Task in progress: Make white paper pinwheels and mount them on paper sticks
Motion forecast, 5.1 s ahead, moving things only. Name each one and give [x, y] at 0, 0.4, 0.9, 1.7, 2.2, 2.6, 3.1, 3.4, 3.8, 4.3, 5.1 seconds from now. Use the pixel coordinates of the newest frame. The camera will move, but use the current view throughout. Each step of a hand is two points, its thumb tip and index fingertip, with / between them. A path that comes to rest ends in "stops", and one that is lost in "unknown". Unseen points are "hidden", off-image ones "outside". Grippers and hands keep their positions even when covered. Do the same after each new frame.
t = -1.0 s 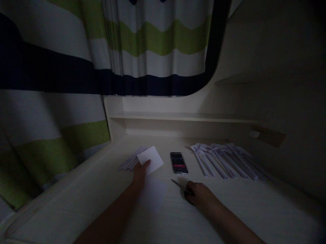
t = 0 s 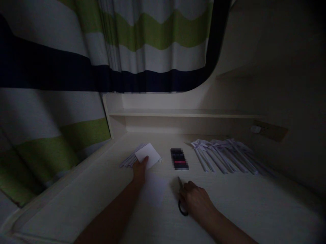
white square pinwheel paper: [145, 155] [142, 154] [152, 158] [175, 177] [175, 178] [176, 178] [176, 178] [176, 180] [178, 186] [181, 196] [178, 192]
right hand: [181, 196]/[180, 200] [162, 210]/[161, 197] [177, 180]/[173, 179] [187, 169]/[185, 166] [183, 180]/[178, 177] [183, 181]/[179, 182] [182, 181]/[179, 182] [182, 182]/[178, 183] [186, 175]/[180, 170] [183, 180]/[180, 178] [185, 186]/[177, 186]

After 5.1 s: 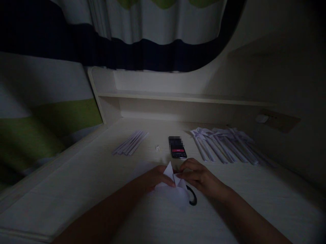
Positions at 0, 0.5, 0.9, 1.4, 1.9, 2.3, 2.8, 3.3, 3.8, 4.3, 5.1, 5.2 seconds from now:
white square pinwheel paper: [175, 184] [175, 185] [174, 184] [175, 188] [176, 189] [177, 172] [176, 167] [181, 182] [178, 185] [177, 184] stops
right hand: [183, 179]/[175, 179] [182, 181]/[176, 186] [182, 182]/[172, 183] [180, 180]/[179, 174] [181, 191]/[178, 192] [183, 174]/[179, 173] [178, 169]/[178, 170] [188, 160]/[186, 161] [186, 179]/[181, 180] [184, 183]/[177, 184] stops

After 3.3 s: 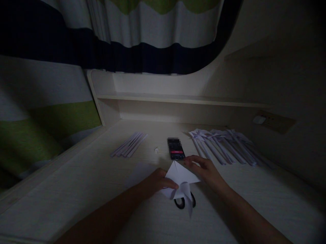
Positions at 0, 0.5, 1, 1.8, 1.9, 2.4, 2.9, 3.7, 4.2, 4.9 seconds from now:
white square pinwheel paper: [180, 184] [177, 187] [176, 186] [176, 185] [175, 184] [176, 192] [178, 167] [178, 170] [179, 180] [176, 183]
left hand: [178, 188]/[180, 185] [176, 189]/[176, 187] [174, 188]/[175, 186] [174, 185]/[177, 183] [174, 186]/[177, 183] [177, 195]/[177, 191] [175, 168]/[178, 167] [175, 175]/[177, 174] [176, 182]/[177, 182] [175, 185]/[175, 184]
right hand: [186, 162]/[185, 163] [185, 181]/[180, 182] [183, 185]/[176, 186] [182, 185]/[177, 186] [184, 186]/[177, 187] [179, 193]/[174, 192] [180, 170]/[180, 170] [191, 158]/[185, 159] [183, 169]/[183, 172] [183, 183]/[178, 185]

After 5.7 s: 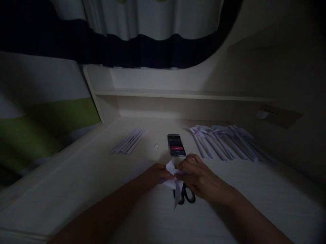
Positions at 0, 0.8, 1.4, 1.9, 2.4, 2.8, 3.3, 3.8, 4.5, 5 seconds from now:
white square pinwheel paper: [175, 178] [176, 169] [165, 160] [162, 158] [156, 153] [160, 155] [166, 161] [168, 163] [169, 168] [170, 168]
black-handled scissors: [184, 190] [184, 190] [184, 190] [181, 184] [184, 173] [198, 160] [185, 168] [185, 169] [185, 184] [188, 174]
left hand: [174, 179]/[175, 178] [175, 170]/[174, 171] [163, 159]/[163, 162] [162, 157]/[162, 159] [156, 153]/[157, 155] [160, 155]/[159, 158] [166, 162]/[165, 168] [167, 163]/[165, 170] [168, 167]/[168, 169] [167, 166]/[170, 164]
right hand: [183, 179]/[175, 180] [177, 168]/[175, 166] [182, 171]/[182, 171] [187, 183]/[181, 177] [192, 173]/[184, 167] [190, 158]/[192, 160] [180, 168]/[179, 170] [179, 169]/[177, 170] [179, 177]/[176, 178] [177, 169]/[180, 177]

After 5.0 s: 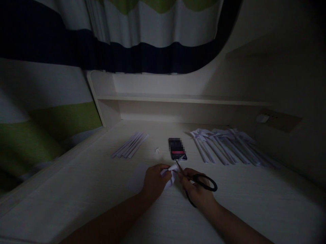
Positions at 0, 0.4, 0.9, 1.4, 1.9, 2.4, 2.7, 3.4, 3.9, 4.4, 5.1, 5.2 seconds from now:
black-handled scissors: [191, 180] [191, 196] [192, 181] [194, 200] [189, 180] [193, 200] [191, 184] [193, 183] [189, 180] [195, 181] [193, 190] [192, 184]
right hand: [179, 174]/[182, 183] [182, 186]/[178, 189] [180, 170]/[181, 181] [180, 185]/[174, 185] [180, 169]/[181, 180] [180, 186]/[174, 186] [177, 177]/[180, 187] [177, 174]/[180, 185] [179, 169]/[179, 179] [179, 175]/[182, 186] [178, 178]/[181, 187] [177, 175]/[184, 187]

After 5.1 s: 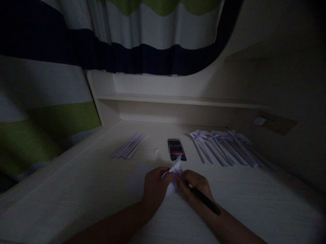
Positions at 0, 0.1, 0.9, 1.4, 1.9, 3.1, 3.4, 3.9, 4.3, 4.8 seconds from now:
white square pinwheel paper: [174, 172] [174, 172] [175, 177] [175, 171] [175, 176] [175, 170] [176, 170] [175, 168] [160, 160] [165, 163]
black-handled scissors: [194, 190] [193, 185] [191, 201] [192, 184] [197, 198] [191, 183] [190, 182] [190, 182] [191, 183] [191, 191]
left hand: [170, 173]/[174, 172] [171, 174]/[175, 172] [170, 178]/[175, 177] [171, 175]/[173, 171] [171, 179]/[175, 176] [169, 177]/[174, 170] [167, 177]/[173, 169] [169, 173]/[172, 169] [159, 159]/[159, 161] [165, 162]/[165, 165]
right hand: [178, 178]/[181, 188] [177, 176]/[184, 188] [178, 186]/[179, 192] [177, 174]/[179, 181] [181, 186]/[177, 189] [179, 171]/[177, 182] [180, 171]/[180, 178] [179, 169]/[178, 177] [182, 174]/[180, 173] [180, 177]/[177, 175]

